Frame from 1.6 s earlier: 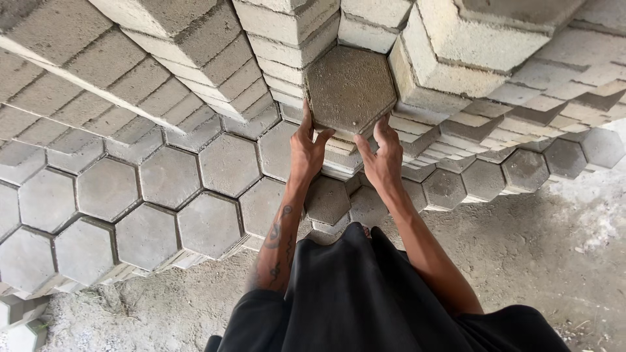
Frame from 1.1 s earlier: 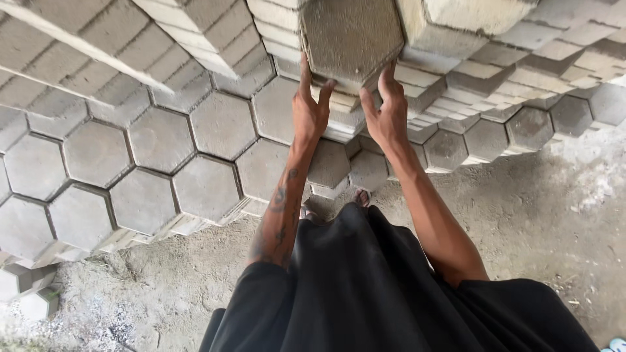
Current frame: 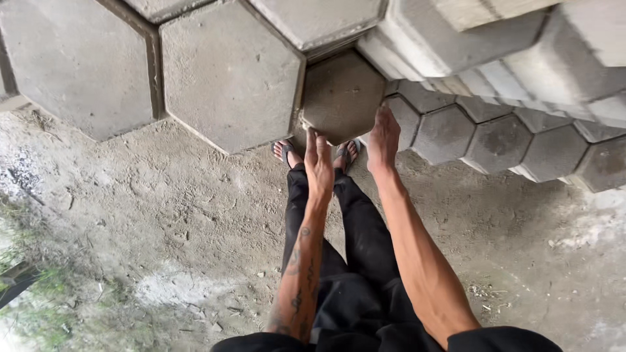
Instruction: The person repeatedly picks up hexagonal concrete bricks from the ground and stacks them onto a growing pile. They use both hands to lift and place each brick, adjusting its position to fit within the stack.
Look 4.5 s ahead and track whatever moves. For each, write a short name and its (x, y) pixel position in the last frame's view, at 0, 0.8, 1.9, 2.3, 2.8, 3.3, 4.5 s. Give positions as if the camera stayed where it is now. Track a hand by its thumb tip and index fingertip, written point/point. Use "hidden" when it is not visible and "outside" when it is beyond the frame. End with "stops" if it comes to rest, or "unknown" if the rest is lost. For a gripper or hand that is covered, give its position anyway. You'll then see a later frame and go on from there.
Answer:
brownish hexagonal concrete bricks: (342, 96) (340, 123) (347, 138) (348, 138) (347, 134) (355, 153) hidden
left hand: (321, 131)/(307, 119) (319, 138)/(303, 128) (343, 178)/(313, 138) (344, 178)/(309, 137) (339, 178)/(305, 129) (343, 200)/(313, 140) unknown
right hand: (381, 106)/(380, 98) (368, 128)/(382, 112) (362, 178)/(373, 140) (360, 178)/(385, 125) (363, 174)/(386, 116) (366, 198)/(398, 136) unknown

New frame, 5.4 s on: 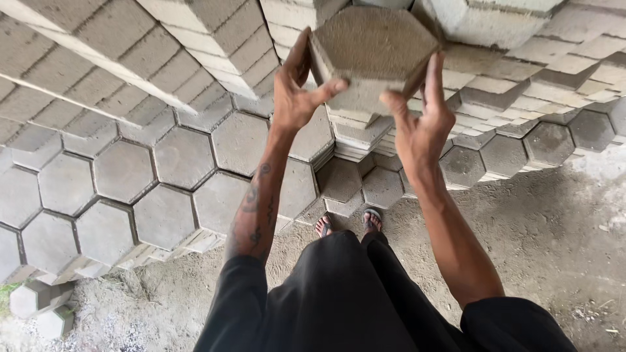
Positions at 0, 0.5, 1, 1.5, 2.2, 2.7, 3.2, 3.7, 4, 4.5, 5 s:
brownish hexagonal concrete bricks: (374, 49) (370, 54) (368, 50) (369, 42) (374, 46) (376, 70) (373, 57) (372, 11) outside (375, 34) hidden
left hand: (342, 86)/(303, 29) (345, 85)/(312, 47) (343, 80)/(315, 52) (344, 81)/(313, 53) (330, 61)/(313, 43) (347, 118)/(314, 74) (350, 108)/(317, 68) (346, 76)/(317, 35) (348, 72)/(318, 30) (348, 88)/(321, 58) (339, 179)/(340, 168)
right hand: (388, 93)/(441, 58) (387, 83)/(418, 59) (377, 85)/(415, 60) (408, 64)/(427, 48) (389, 112)/(410, 83) (380, 125)/(428, 89) (365, 108)/(422, 79) (361, 79)/(424, 55) (361, 79)/(423, 51) (378, 87)/(416, 63) (389, 158)/(384, 157)

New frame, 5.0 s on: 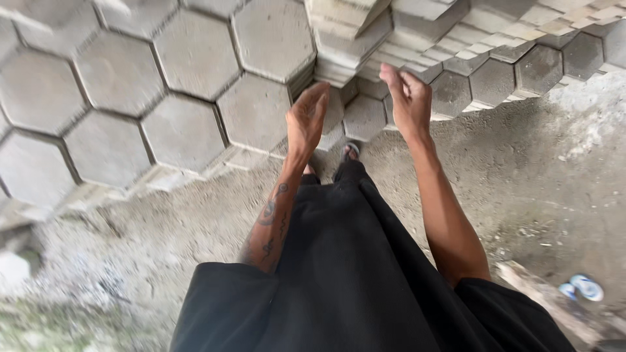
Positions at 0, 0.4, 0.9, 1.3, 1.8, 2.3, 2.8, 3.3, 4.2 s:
brownish hexagonal concrete bricks: (333, 110) (333, 110) (313, 104) (319, 120) (322, 122) (322, 120) (346, 142) (399, 110) outside
left hand: (326, 99)/(326, 85) (318, 142)/(315, 139) (311, 123)/(301, 127) (317, 137)/(302, 135) (330, 149)/(299, 133) (328, 151)/(298, 133) (349, 174)/(315, 140) (385, 183)/(330, 93) outside
right hand: (388, 72)/(382, 71) (347, 116)/(347, 114) (327, 96)/(333, 97) (344, 119)/(349, 120) (341, 126)/(347, 122) (342, 143)/(339, 102) (369, 172)/(372, 123) (410, 170)/(464, 73) outside

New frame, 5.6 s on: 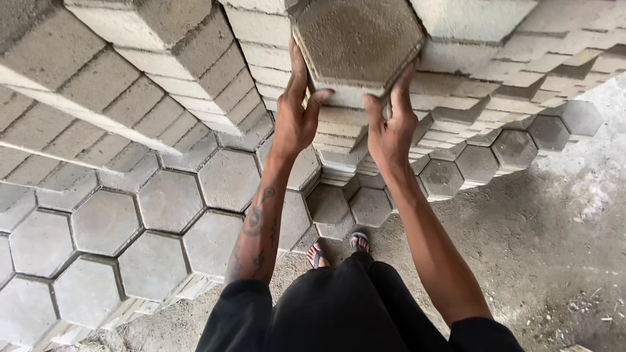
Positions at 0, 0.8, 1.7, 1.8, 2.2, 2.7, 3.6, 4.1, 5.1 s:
brownish hexagonal concrete bricks: (358, 39) (366, 57) (371, 63) (371, 63) (368, 52) (363, 28) (368, 36) (378, 76) (374, 42)
left hand: (328, 92)/(297, 46) (309, 99)/(298, 78) (332, 119)/(306, 87) (339, 119)/(302, 71) (344, 111)/(306, 73) (337, 88)/(305, 43) (318, 54)/(273, 41) (339, 138)/(320, 119) (357, 104)/(309, 58)
right hand: (368, 96)/(411, 65) (408, 108)/(430, 68) (433, 97)/(466, 60) (421, 117)/(454, 79) (377, 109)/(429, 67) (371, 90)/(419, 51) (385, 104)/(417, 66) (424, 127)/(445, 92) (381, 107)/(426, 67)

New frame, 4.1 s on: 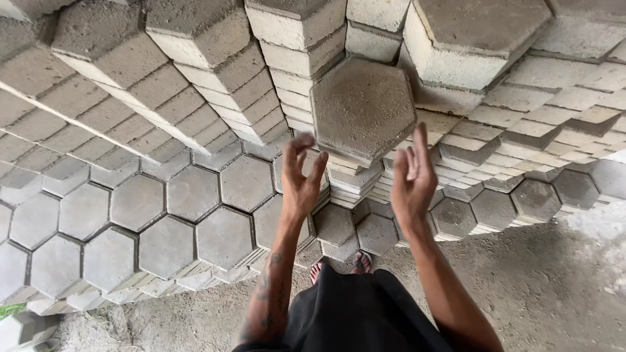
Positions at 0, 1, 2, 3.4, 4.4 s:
brownish hexagonal concrete bricks: (363, 108) (365, 81) (353, 112) hidden hidden
gray hexagonal concrete bricks: (334, 224) (334, 224) (334, 224) (333, 234) (335, 241)
left hand: (325, 152)/(314, 136) (347, 128)/(313, 88) (331, 132)/(307, 103) (330, 246)/(322, 247) (348, 265)/(318, 257)
right hand: (398, 153)/(420, 127) (369, 134)/(408, 105) (376, 137)/(404, 114) (349, 248)/(348, 250) (356, 256)/(346, 225)

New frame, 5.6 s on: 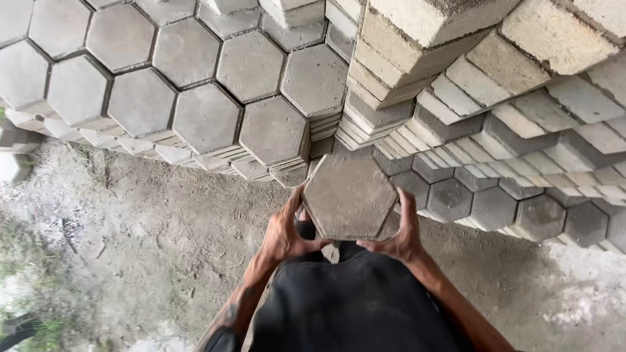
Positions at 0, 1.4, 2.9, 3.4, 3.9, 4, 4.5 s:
gray hexagonal concrete bricks: (349, 196) outside hidden hidden hidden hidden hidden
light gray hexagonal concrete brick: (272, 129) (272, 129) (272, 129) (272, 129) (269, 141) (268, 141) (272, 150)
left hand: (334, 245)/(305, 182) outside (341, 99)/(344, 89) (233, 158)/(237, 153) (242, 159)/(235, 150) (244, 159)/(235, 152) (250, 169)/(232, 149)
right hand: (359, 244)/(397, 185) outside (396, 107)/(397, 108) (293, 138)/(310, 137) (285, 163)/(289, 159) (293, 152)/(311, 147) (276, 164)/(300, 158)

